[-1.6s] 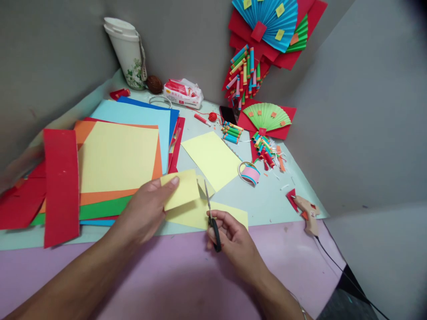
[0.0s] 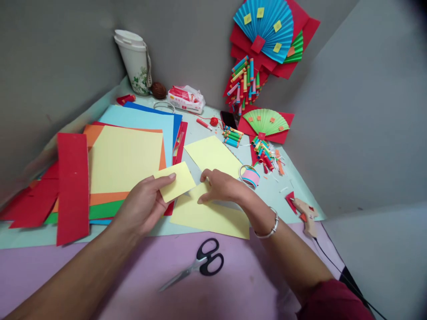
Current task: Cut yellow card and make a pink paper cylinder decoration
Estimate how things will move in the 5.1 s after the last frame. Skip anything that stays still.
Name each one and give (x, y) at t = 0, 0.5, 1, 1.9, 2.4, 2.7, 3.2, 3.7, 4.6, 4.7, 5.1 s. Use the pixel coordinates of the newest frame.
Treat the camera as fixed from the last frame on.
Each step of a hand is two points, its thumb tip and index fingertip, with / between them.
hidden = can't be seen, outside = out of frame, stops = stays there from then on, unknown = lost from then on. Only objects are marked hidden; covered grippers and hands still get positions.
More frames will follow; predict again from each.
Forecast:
small yellow card rectangle: (175, 181) (176, 182) (175, 181) (193, 193) (191, 194) (191, 189) (188, 188) (190, 183) stops
left hand: (179, 179)/(183, 171) (182, 179)/(185, 172) (180, 179)/(183, 172) (191, 182)/(201, 177) (196, 195)/(201, 183) (192, 189)/(193, 185) (191, 183)/(196, 176) (195, 185)/(194, 176) (198, 184)/(201, 181) (197, 183)/(200, 182) (194, 181)/(198, 178)
right hand: (200, 203)/(202, 181) (205, 204)/(195, 185) (208, 202)/(203, 188) (196, 186)/(197, 186) (194, 185)/(195, 186) (199, 181)/(203, 168) (199, 189)/(202, 189) (199, 189)/(202, 189) (201, 186)/(203, 166) (203, 185)/(201, 169) (202, 186)/(200, 173)

